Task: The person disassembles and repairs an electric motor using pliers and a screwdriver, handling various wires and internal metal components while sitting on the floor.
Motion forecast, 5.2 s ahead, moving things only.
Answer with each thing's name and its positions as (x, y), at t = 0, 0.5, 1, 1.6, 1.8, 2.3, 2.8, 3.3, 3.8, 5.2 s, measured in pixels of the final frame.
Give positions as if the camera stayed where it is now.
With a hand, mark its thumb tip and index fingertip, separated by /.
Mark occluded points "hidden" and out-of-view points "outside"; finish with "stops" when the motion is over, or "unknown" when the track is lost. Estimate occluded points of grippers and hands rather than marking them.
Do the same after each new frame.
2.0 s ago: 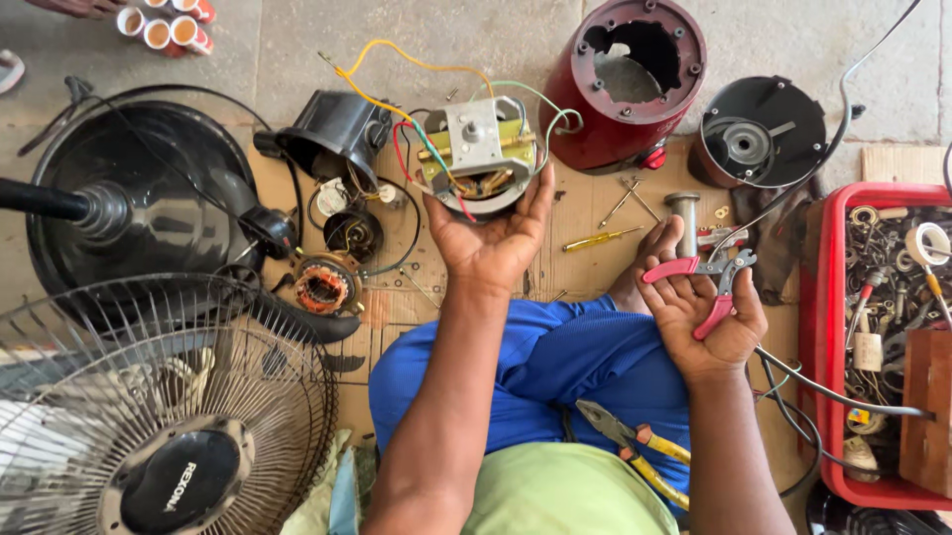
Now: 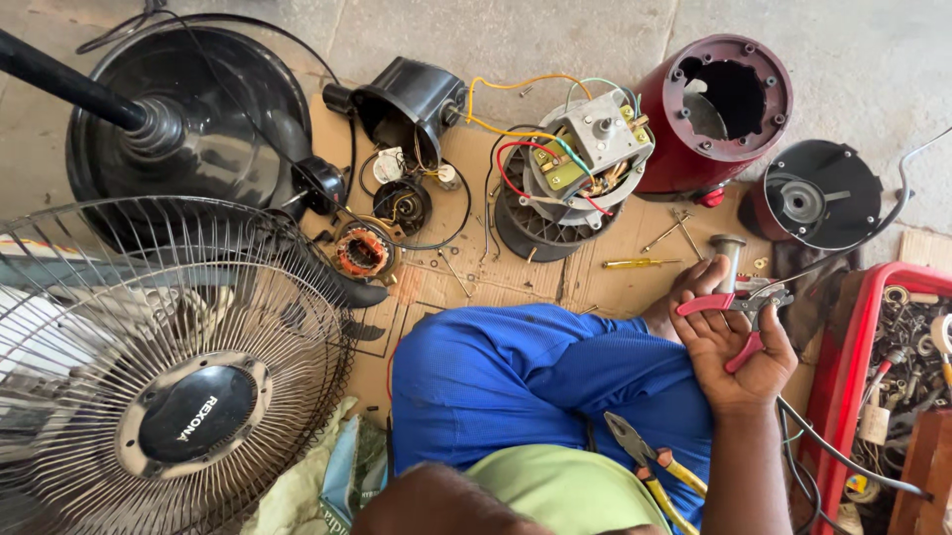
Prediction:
red-handled wire cutter: (739, 312) (735, 310) (735, 314) (750, 327) (748, 324) (763, 335) (758, 320) (756, 320) (696, 299) (614, 245)
right hand: (778, 301)/(716, 286) (772, 297)/(709, 280) (772, 299)/(712, 282) (780, 307)/(735, 287) (782, 307)/(728, 288) (772, 300)/(745, 301) (774, 297)/(740, 289) (777, 297)/(741, 288) (655, 305)/(709, 267) (592, 283)/(649, 219)

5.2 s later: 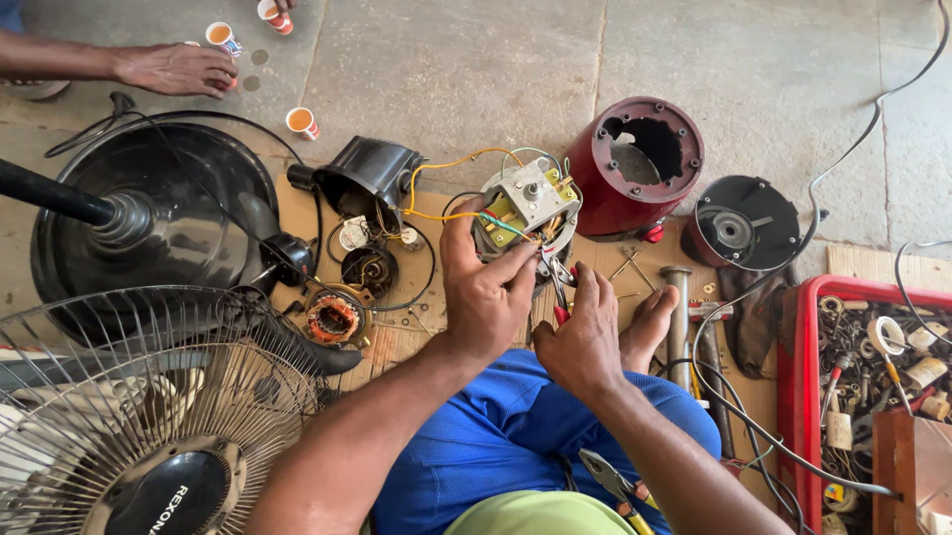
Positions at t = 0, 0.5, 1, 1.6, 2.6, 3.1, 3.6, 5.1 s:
red-handled wire cutter: (558, 290) (563, 282) (567, 275) (572, 273) (559, 280) (558, 284) (563, 286) (567, 316)
left hand: (533, 264)/(535, 242) (536, 257)/(534, 240) (539, 258)/(538, 236) (543, 256)/(542, 236) (541, 255)/(537, 239) (530, 256)/(501, 248) (541, 262)/(552, 236) (535, 258)/(537, 245)
right hand: (544, 327)/(585, 264) (555, 319)/(587, 257) (568, 304)/(589, 258) (568, 301)/(586, 258) (522, 293)/(558, 255) (535, 315)/(552, 258) (540, 308)/(561, 261) (562, 347)/(535, 293)

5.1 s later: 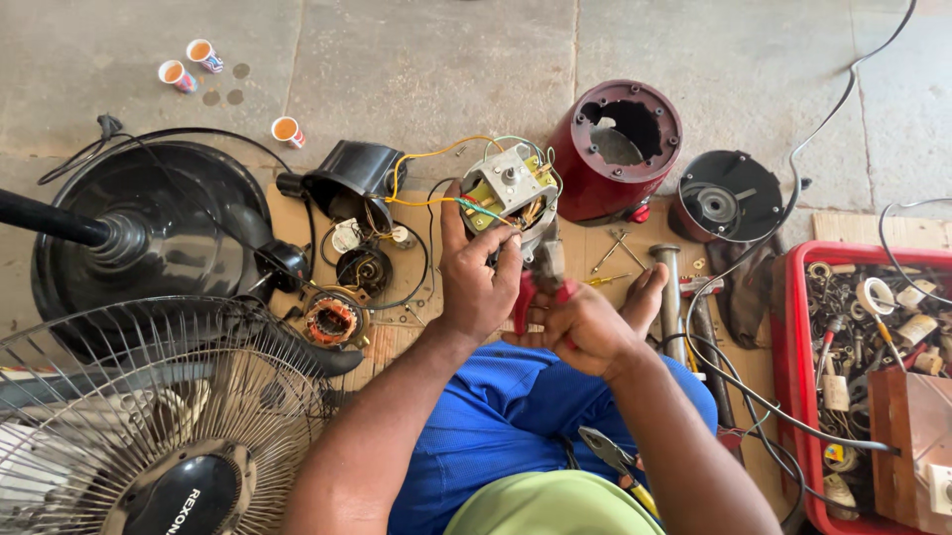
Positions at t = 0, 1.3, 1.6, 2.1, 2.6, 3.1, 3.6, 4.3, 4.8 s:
red-handled wire cutter: (541, 285) (551, 331) (533, 317) stops
left hand: (514, 239)/(515, 226) (491, 250)/(451, 208) (503, 242)/(477, 184) (493, 230)/(479, 190) (494, 230)/(479, 189) (493, 229)/(481, 190) (494, 231)/(481, 192) (464, 241)/(454, 230) (473, 226)/(466, 215)
right hand: (548, 323)/(520, 274) (557, 337)/(551, 311) (558, 277)/(593, 227) (519, 245)/(524, 226) (538, 249)/(539, 239) (573, 270)/(567, 265) (581, 270)/(574, 263) (580, 314)/(583, 296) (586, 312)/(586, 293)

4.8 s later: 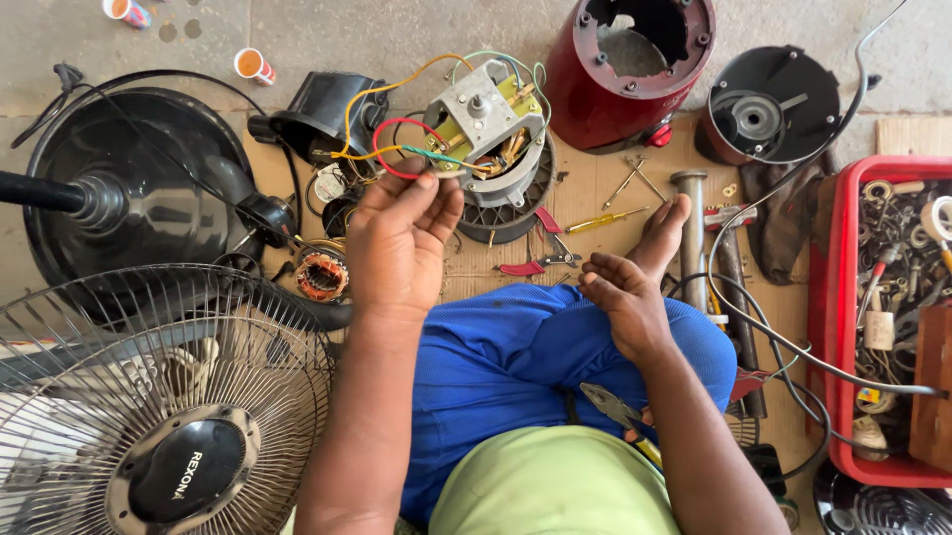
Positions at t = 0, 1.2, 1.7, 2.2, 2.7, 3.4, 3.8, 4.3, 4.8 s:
electric motor with coloured wires: (482, 128) (517, 89) (510, 100) (508, 103) (505, 121) (488, 122) (487, 125) (468, 131) (478, 140)
left hand: (427, 179)/(418, 164) (502, 99)/(485, 67) (507, 96)/(484, 67) (515, 97)/(489, 80) (500, 116)/(477, 101) (493, 148)/(459, 121) (487, 156)/(462, 132) (472, 158)/(439, 122) (443, 208)/(441, 183)
right hand: (581, 266)/(583, 243) (497, 225)/(498, 159) (458, 265)/(445, 215) (509, 212)/(528, 149) (486, 217)/(498, 172) (496, 186)/(513, 180) (495, 187)/(514, 181) (510, 204)/(519, 196) (600, 276)/(600, 264)

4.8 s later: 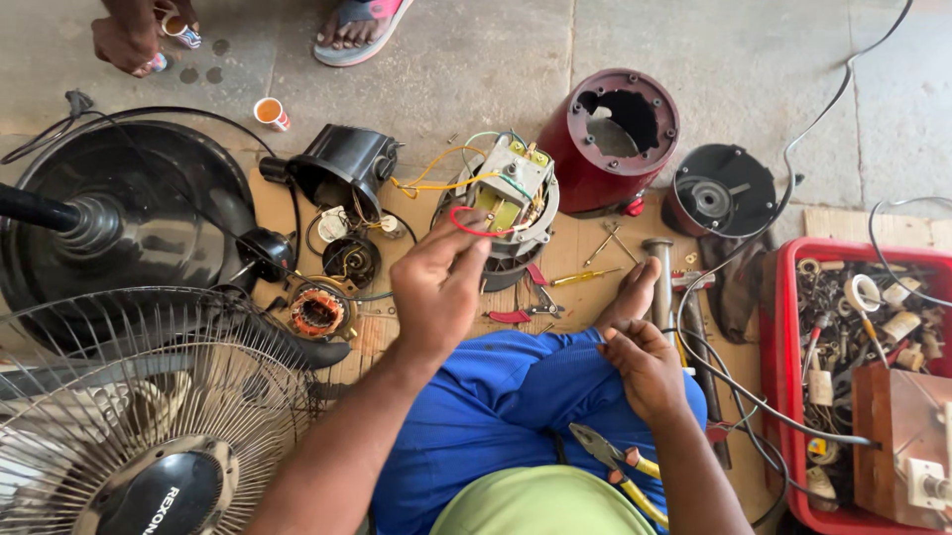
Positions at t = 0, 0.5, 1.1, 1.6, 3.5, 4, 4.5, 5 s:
yellow-handled pliers: (619, 462) (619, 462) (619, 462) hidden (639, 467) (672, 397) (667, 359) (663, 377)
left hand: (483, 244)/(483, 223) (470, 336)/(467, 325) (478, 337)/(481, 320) (585, 329)/(589, 310) (562, 373)/(552, 367) (499, 386)/(493, 379) (465, 406)/(464, 396) (456, 401)/(458, 392)
right hand: (603, 314)/(603, 304) (621, 317)/(622, 300) (639, 302)/(627, 303) (550, 366)/(541, 346) (690, 491)/(701, 504) (675, 429)/(660, 375) (662, 402)/(660, 374) (654, 431)/(649, 392)

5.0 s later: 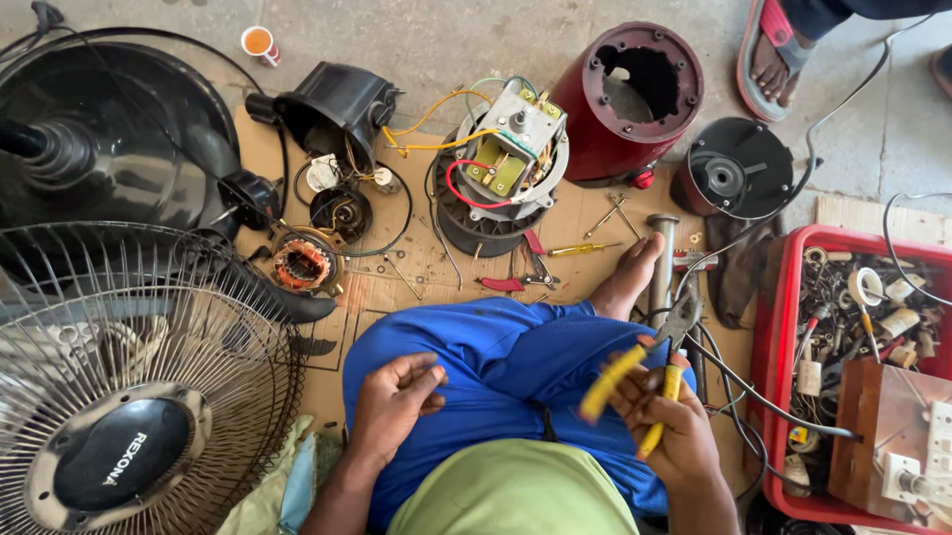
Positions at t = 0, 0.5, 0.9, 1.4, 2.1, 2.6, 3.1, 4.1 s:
electric motor with coloured wires: (507, 146) (507, 146) (507, 146) (507, 146) (509, 141) (510, 141) (508, 143) (536, 156)
yellow-handled pliers: (657, 357) (649, 356) (645, 351) (659, 342) (672, 343) (674, 343) (673, 342) (460, 182)
left hand: (441, 366)/(444, 357) (435, 362)/(440, 357) (431, 360)/(436, 354) (453, 327)/(449, 317) (557, 184)/(468, 117) (555, 186)/(491, 117) (548, 183)/(487, 113) (233, 33)/(210, 23)
right hand: (644, 410)/(643, 371) (631, 396)/(632, 357) (629, 393)/(628, 352) (634, 383)/(641, 350) (648, 382)/(657, 350) (653, 382)/(661, 348) (650, 379)/(658, 345) (555, 100)/(554, 81)

